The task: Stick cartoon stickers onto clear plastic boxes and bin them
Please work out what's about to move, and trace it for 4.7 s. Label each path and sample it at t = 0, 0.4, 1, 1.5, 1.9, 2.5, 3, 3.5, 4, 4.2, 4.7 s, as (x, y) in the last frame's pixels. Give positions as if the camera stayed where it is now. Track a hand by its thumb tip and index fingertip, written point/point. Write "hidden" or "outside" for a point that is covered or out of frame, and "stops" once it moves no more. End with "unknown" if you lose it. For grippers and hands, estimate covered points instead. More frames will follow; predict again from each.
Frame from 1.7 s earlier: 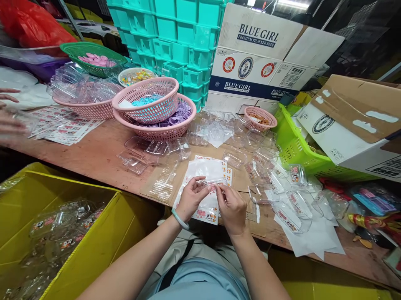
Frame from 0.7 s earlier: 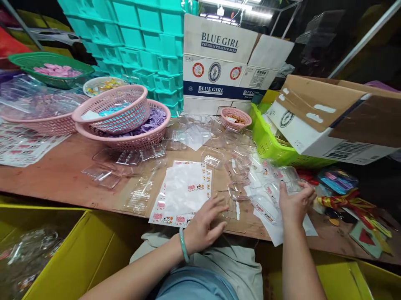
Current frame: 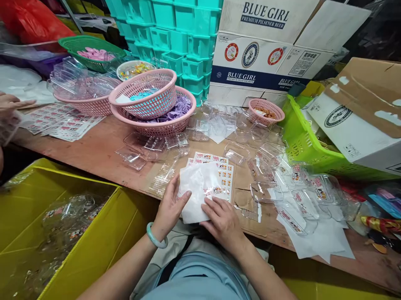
white sticker backing sheet: (199, 192) (200, 184) (203, 185) (201, 187) (207, 193) (206, 187) (207, 188) (210, 190) (206, 189) (212, 195) (203, 171)
small cartoon sticker: (213, 191) (213, 191) hidden hidden hidden hidden hidden (221, 189) (234, 184) (239, 182) hidden
left hand: (189, 191)/(181, 174) (196, 194)/(201, 191) (199, 208)/(200, 202) (205, 193)/(208, 189) (207, 196)/(209, 188) (207, 196)/(210, 187) (208, 199)/(212, 189) (208, 199)/(210, 189) (206, 200)/(209, 190) (203, 199)/(206, 186) (213, 183)/(220, 185)
right hand: (206, 219)/(203, 205) (211, 214)/(203, 200) (211, 196)/(211, 189) (211, 198)/(210, 191) (221, 188)/(220, 188) (215, 193)/(213, 191) (219, 191)/(216, 190) (234, 182)/(231, 181) (218, 189)/(215, 187) (247, 177)/(244, 175) (214, 194)/(213, 181)

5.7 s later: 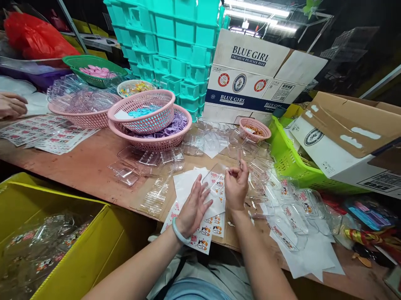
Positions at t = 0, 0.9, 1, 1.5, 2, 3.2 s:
clear plastic box: (215, 179) (206, 208) (206, 208) (206, 207) (206, 205) hidden
left hand: (200, 183)/(202, 175) (202, 195)/(209, 194) (202, 195)/(210, 194) (202, 196)/(210, 195) (209, 207)/(211, 195) (252, 197)/(244, 188)
right hand: (229, 171)/(241, 157) (213, 202)/(217, 211) (213, 203)/(217, 212) (211, 204)/(216, 212) (210, 204)/(214, 213) (279, 228)/(311, 221)

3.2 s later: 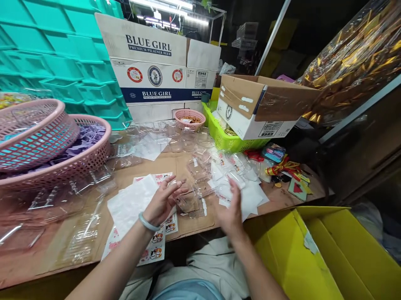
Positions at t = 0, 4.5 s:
left hand: (183, 183)/(180, 177) (103, 242)/(90, 212)
right hand: (214, 197)/(233, 179) (91, 254)/(83, 233)

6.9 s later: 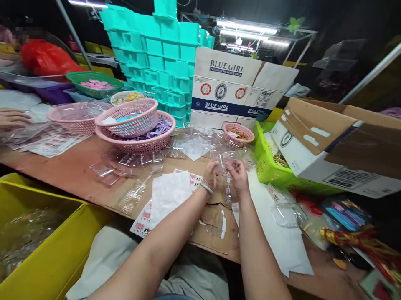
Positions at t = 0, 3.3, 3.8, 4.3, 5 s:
bunch of clear plastic boxes: (227, 163) outside hidden hidden hidden
clear plastic box: (288, 214) hidden hidden hidden (334, 226)
right hand: (228, 164)/(233, 161) outside outside (209, 203)/(216, 190) (311, 228)/(338, 226)

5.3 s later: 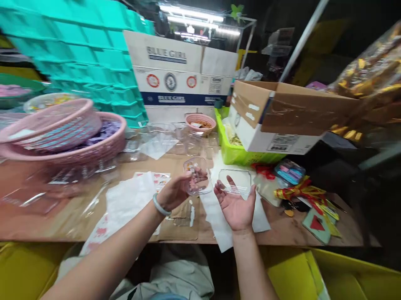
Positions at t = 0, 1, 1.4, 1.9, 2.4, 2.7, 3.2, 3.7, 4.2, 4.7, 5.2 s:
white sticker backing sheet: (130, 200) (130, 200) (130, 200) (130, 200) (127, 206) (128, 204) (211, 177) (241, 188) (237, 187) stops
cartoon sticker sheet: (97, 238) (97, 238) (97, 238) (97, 238) (97, 238) (97, 238) (97, 238) (97, 238) (135, 209) (119, 204) (114, 208)
clear plastic box: hidden hidden hidden hidden hidden hidden hidden hidden (203, 149) (200, 173) (201, 175)

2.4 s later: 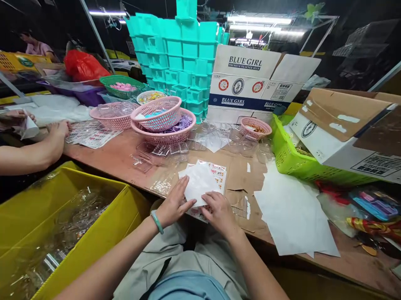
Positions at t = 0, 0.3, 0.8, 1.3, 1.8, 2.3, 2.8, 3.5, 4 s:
white sticker backing sheet: (200, 183) (207, 181) (276, 180) (305, 201) (301, 199) stops
cartoon sticker sheet: (184, 205) (184, 205) (184, 205) (184, 205) (205, 188) (202, 181) (198, 183) (200, 184) (201, 181)
clear plastic box: hidden hidden hidden hidden (262, 153) (259, 174) stops
left hand: (193, 201)/(191, 180) (207, 176)/(208, 177) (277, 181)/(275, 177) unknown
right hand: (203, 207)/(202, 200) (223, 205)/(216, 193) (302, 203)/(300, 196) (289, 205)/(291, 197) (252, 161)/(257, 154) (248, 174)/(254, 169) (201, 208)/(199, 198) (202, 211)/(196, 205) (199, 206)/(194, 201)

